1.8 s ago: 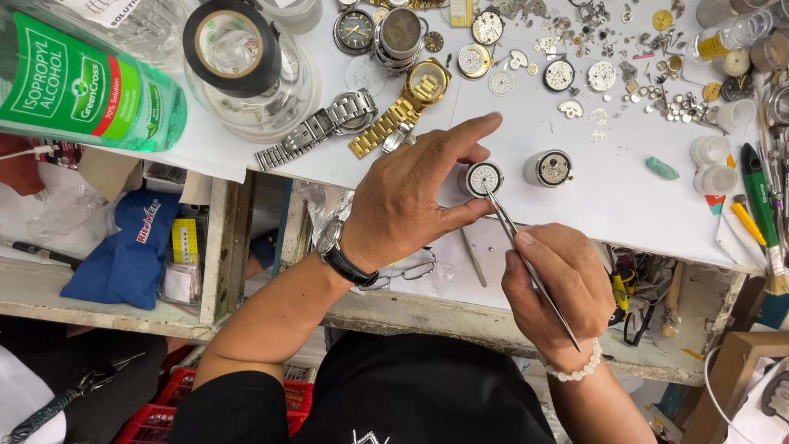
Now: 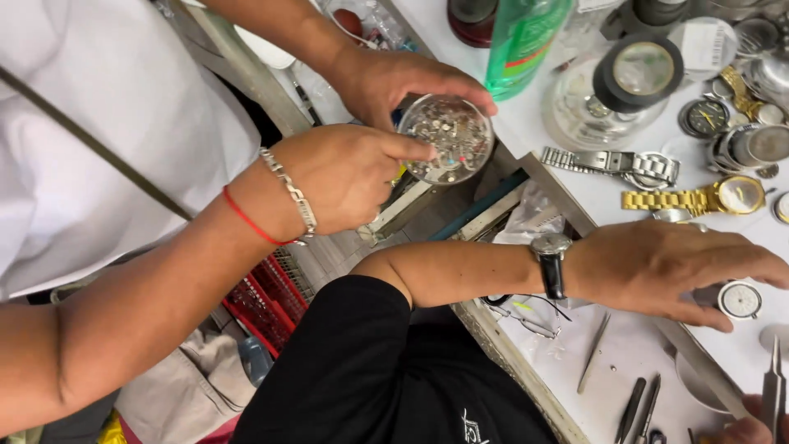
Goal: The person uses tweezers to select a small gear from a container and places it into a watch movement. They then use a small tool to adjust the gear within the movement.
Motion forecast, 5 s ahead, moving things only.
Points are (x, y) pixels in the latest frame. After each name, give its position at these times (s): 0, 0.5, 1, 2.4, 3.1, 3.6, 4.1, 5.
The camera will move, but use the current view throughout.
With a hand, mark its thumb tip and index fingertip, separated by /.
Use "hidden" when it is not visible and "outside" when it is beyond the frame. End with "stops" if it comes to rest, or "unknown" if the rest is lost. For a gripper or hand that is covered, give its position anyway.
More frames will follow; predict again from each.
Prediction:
metal tweezers: hidden hidden hidden outside outside outside (709, 387) (622, 364)
clear round dish of small watch parts: (445, 139) (445, 139) (445, 139) (445, 139) (445, 139) (445, 139) (445, 139) (372, 48)
left hand: (734, 330)/(781, 283) (744, 348)/(783, 283) (733, 343)/(788, 295) (782, 356)/outside (699, 426)/(731, 426) (664, 378)/(681, 362) (437, 133)/(441, 104) (332, 49)/(382, 7)

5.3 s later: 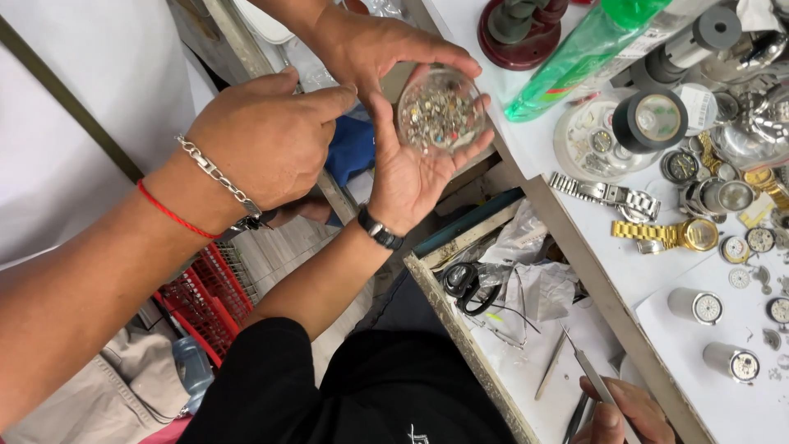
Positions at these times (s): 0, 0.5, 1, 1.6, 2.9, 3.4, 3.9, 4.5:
metal tweezers: (597, 384) (632, 417) (629, 404) (624, 411) (626, 408) (646, 410) (652, 421) (649, 423)
clear round dish of small watch parts: (440, 113) (560, 272) (596, 303) (608, 307) (614, 310) (618, 311) (624, 313) (618, 310)
left hand: (373, 99)/(428, 64) (514, 230)/(565, 226) (557, 259)/(605, 255) (572, 261)/(621, 268) (575, 264)/(625, 271) (579, 264)/(625, 271) (585, 269)/(628, 273) (579, 267)/(623, 269)
right hand: (612, 400)/(589, 382) (620, 411)/(640, 400) (610, 386)/(631, 381) (611, 401)/(631, 398) (612, 392)/(631, 390) (635, 400)/(654, 399) (641, 405)/(661, 405) (639, 409)/(657, 408)

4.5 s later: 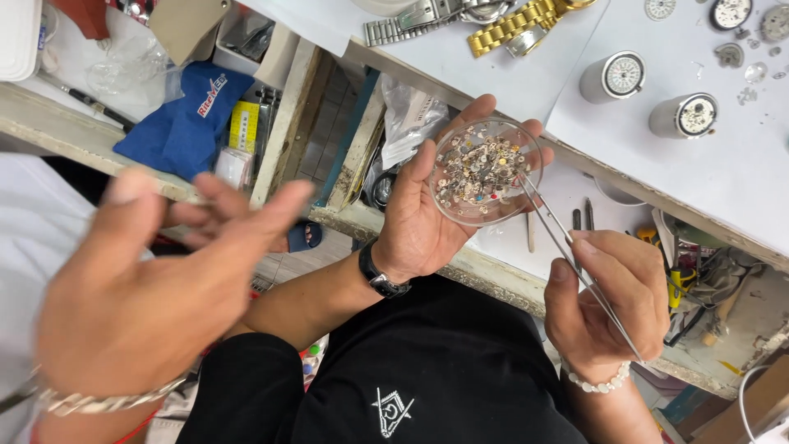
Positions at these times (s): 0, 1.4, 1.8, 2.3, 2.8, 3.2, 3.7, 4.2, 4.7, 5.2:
metal tweezers: (582, 270) (559, 280) (549, 275) (564, 260) (557, 251) (558, 255) (588, 256) (593, 274) (599, 266) (600, 294)
clear round dish of small watch parts: (486, 171) (495, 175) (498, 178) (500, 179) (505, 182) (505, 183) (504, 180) (508, 179) (509, 182) (509, 194)
left hand: (430, 142)/(494, 104) (321, 158)/(423, 159) (378, 179)/(421, 175) (333, 163)/(440, 160) (327, 167)/(431, 160) (321, 165)/(426, 155) (285, 137)/(436, 165) (275, 128)/(435, 172) (276, 134)/(430, 168) (270, 149)/(407, 162)
right hand: (568, 260)/(584, 250) (535, 264)/(547, 253) (531, 268)/(546, 253) (550, 251)/(569, 243) (545, 245)/(562, 235) (542, 244)/(557, 234) (577, 247)/(593, 239) (579, 262)/(597, 257) (579, 248)/(600, 240) (576, 273)/(591, 266)

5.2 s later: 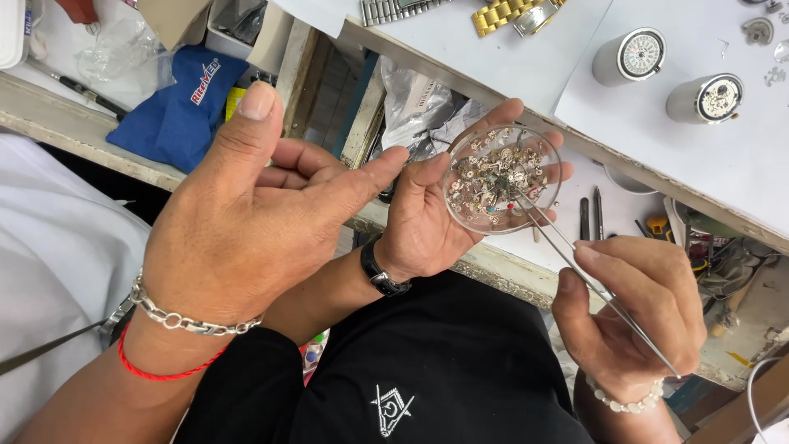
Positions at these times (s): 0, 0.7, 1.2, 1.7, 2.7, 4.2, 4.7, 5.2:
metal tweezers: (598, 285) (608, 275) (586, 288) (612, 280) (585, 293) (553, 265) (593, 257) (638, 244)
left hand: (250, 133)/(396, 146) (215, 93)/(400, 136) (211, 90)/(380, 130) (96, 39)/(256, 22) (444, 147)/(521, 119) (453, 147)/(536, 114) (455, 144)/(537, 115) (466, 144)/(546, 118)
right hand: (573, 262)/(589, 255) (581, 259)/(602, 248) (550, 275)/(560, 266) (575, 264)/(591, 252) (554, 283)/(566, 266) (537, 257)/(545, 247) (573, 246)/(590, 236) (623, 246)/(649, 233)

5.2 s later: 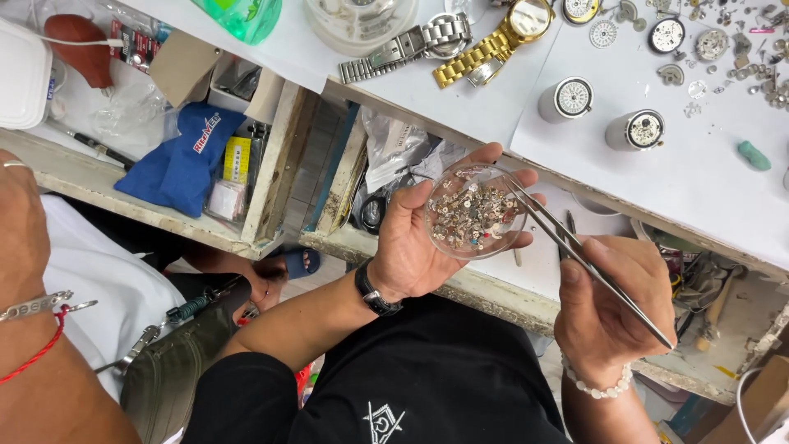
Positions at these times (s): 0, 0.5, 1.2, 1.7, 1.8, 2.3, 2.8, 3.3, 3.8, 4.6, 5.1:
metal tweezers: (588, 260) (656, 290) (521, 212) (504, 205) (520, 208) (534, 240) (551, 266) (564, 258) (581, 271) (635, 326) (688, 297)
clear round dish of small watch parts: (476, 211) (459, 200) (466, 191) (423, 188) (386, 178) (103, 41) outside outside outside hidden hidden
left hand: (432, 180)/(499, 155) (418, 178)/(481, 141) (423, 171)/(475, 131) (371, 173)/(423, 131) (330, 168)/(382, 123) (38, 67)/(48, 14) outside outside outside (568, 304)/(561, 283) (597, 276)/(533, 248)
right hand: (575, 262)/(596, 249) (662, 296)/(666, 278) (504, 248)/(494, 237) (479, 242)/(474, 231) (479, 242)/(480, 234) (497, 245)/(498, 242) (519, 267)/(524, 256) (529, 258)/(537, 253) (558, 285)/(581, 242) (592, 323)/(588, 296) (663, 299)/(630, 280)

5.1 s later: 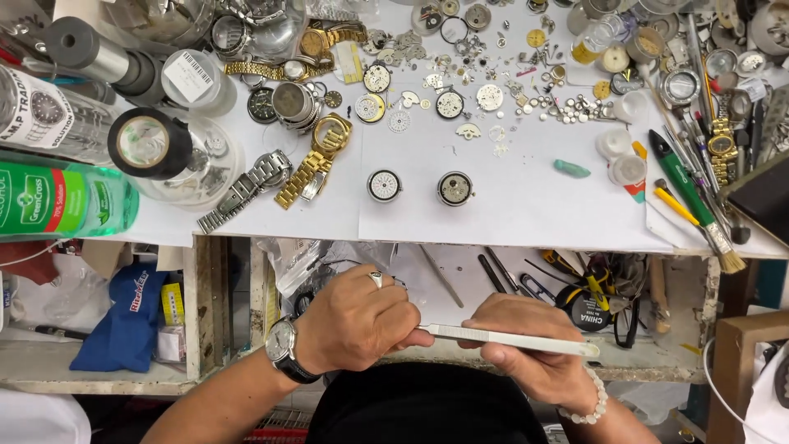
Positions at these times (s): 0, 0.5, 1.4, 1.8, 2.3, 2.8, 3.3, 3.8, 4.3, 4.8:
metal tweezers: (512, 339) (624, 269) (515, 169) (525, 261) (475, 299) (539, 245) (534, 236) (537, 230) (532, 234) (553, 243)
metal holder with white-disc watch movement: (383, 186) (383, 186) (385, 145) stops
metal holder with exposed watch movement: (455, 189) (455, 189) (479, 173) stops
left hand: (431, 344)/(386, 330) (391, 273)/(357, 266) (400, 162)/(378, 119) (252, 214)/(212, 193) (277, 219)/(263, 198) (470, 225)/(432, 222) (474, 222)/(435, 223) (478, 220)/(442, 221) (482, 212)/(451, 208) (489, 197)/(475, 132)
right hand: (486, 350)/(467, 336) (626, 294)/(644, 266) (466, 185)/(491, 158) (508, 243)/(516, 225) (457, 303)/(457, 266) (523, 232)/(531, 220) (515, 223)/(524, 210) (520, 222)/(527, 211) (518, 230)/(518, 215) (541, 235)/(556, 216)

